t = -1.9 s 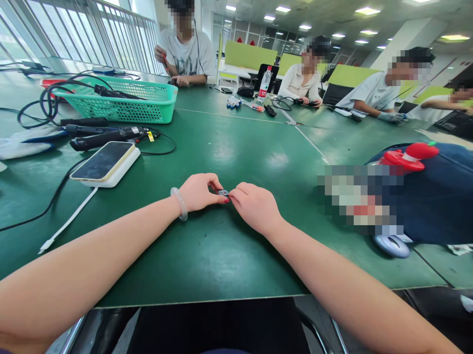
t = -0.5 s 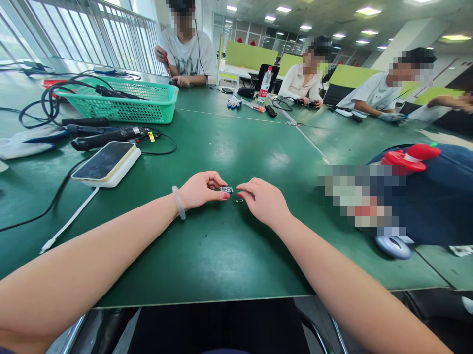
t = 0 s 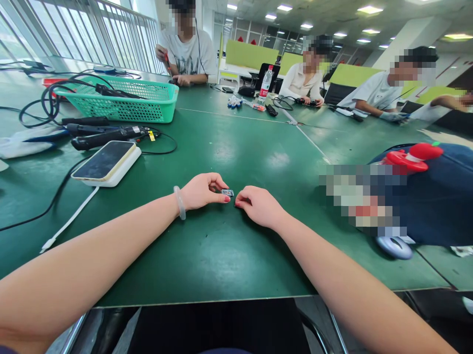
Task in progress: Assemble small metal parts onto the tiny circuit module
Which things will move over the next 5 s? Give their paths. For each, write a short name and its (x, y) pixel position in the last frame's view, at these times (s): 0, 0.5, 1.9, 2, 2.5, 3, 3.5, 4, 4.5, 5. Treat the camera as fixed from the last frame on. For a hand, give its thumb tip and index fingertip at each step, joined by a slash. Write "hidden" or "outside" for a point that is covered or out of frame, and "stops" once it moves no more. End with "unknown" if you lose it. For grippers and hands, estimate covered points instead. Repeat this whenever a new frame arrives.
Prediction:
left hand: (231, 201)/(225, 191) (230, 204)/(225, 193) (231, 207)/(225, 197) (231, 206)/(225, 197) (231, 202)/(229, 191) (233, 197)/(234, 189) (151, 171)/(154, 164) (157, 164)/(156, 162) (165, 159)/(168, 157) (221, 182)/(225, 179)
right hand: (238, 202)/(237, 207) (237, 198)/(235, 201) (233, 195)/(230, 199) (233, 195)/(230, 197) (233, 195)/(232, 193) (225, 197)/(230, 194) (233, 195)/(229, 192) (237, 194)/(231, 190) (237, 194)/(231, 190) (230, 203)/(228, 197)

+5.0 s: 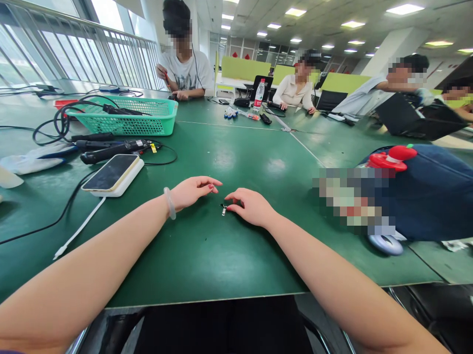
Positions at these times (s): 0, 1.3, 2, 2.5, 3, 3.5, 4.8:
tiny circuit module: hidden (219, 193) (225, 197) (226, 198) (226, 199) (225, 200) (221, 200)
left hand: (218, 189)/(222, 187) (220, 195)/(225, 192) (226, 202)/(232, 192) (226, 203)/(233, 190) (224, 205)/(232, 190) (228, 208)/(234, 188) (226, 202)/(233, 190)
right hand: (228, 208)/(226, 203) (233, 199)/(230, 198) stops

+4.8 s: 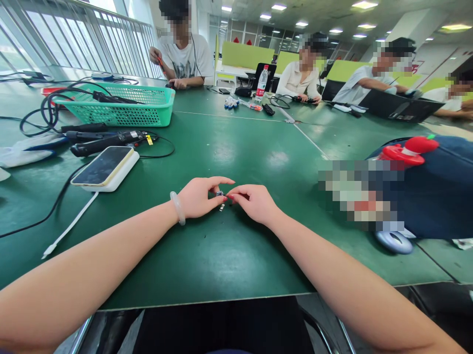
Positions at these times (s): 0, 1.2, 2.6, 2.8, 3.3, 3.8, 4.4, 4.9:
left hand: (226, 197)/(233, 184) (213, 188)/(223, 185) (220, 192)/(223, 185) (219, 191)/(223, 185) (219, 191)/(220, 185) (216, 191)/(218, 184) (221, 198)/(224, 190) (223, 198)/(227, 189)
right hand: (231, 195)/(225, 199) (228, 201)/(227, 206) (228, 198)/(227, 202) (230, 198)/(222, 198) (236, 192)/(233, 196) (221, 201)/(222, 205) (227, 192)/(226, 196) (227, 193)/(226, 195)

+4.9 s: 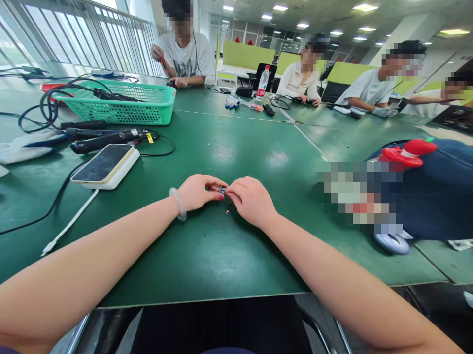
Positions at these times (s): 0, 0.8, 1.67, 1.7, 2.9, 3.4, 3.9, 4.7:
right hand: (228, 192)/(226, 195) (230, 207)/(228, 212) (230, 211)/(229, 216) (230, 210)/(229, 216) (231, 201)/(231, 201) (234, 195)/(233, 198) (232, 192)/(233, 194) (232, 193)/(229, 195)

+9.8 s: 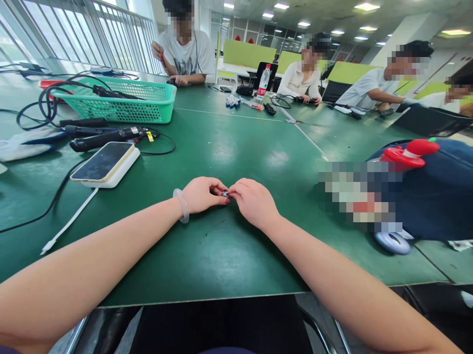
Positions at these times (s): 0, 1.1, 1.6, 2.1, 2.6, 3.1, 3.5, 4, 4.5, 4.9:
left hand: (230, 201)/(227, 195) (232, 195)/(235, 188) (150, 165)/(152, 164) (162, 163)/(159, 167) (167, 159)/(171, 159) (218, 175)/(222, 174) (226, 179)/(230, 178) (221, 181)/(226, 182) (231, 188)/(233, 185) (230, 190)/(234, 185)
right hand: (232, 192)/(228, 195) (222, 198)/(228, 197) (236, 192)/(234, 190) (237, 191)/(234, 191) (236, 193)/(233, 194) (236, 192)/(231, 193) (227, 199)/(222, 196) (234, 192)/(232, 192) stops

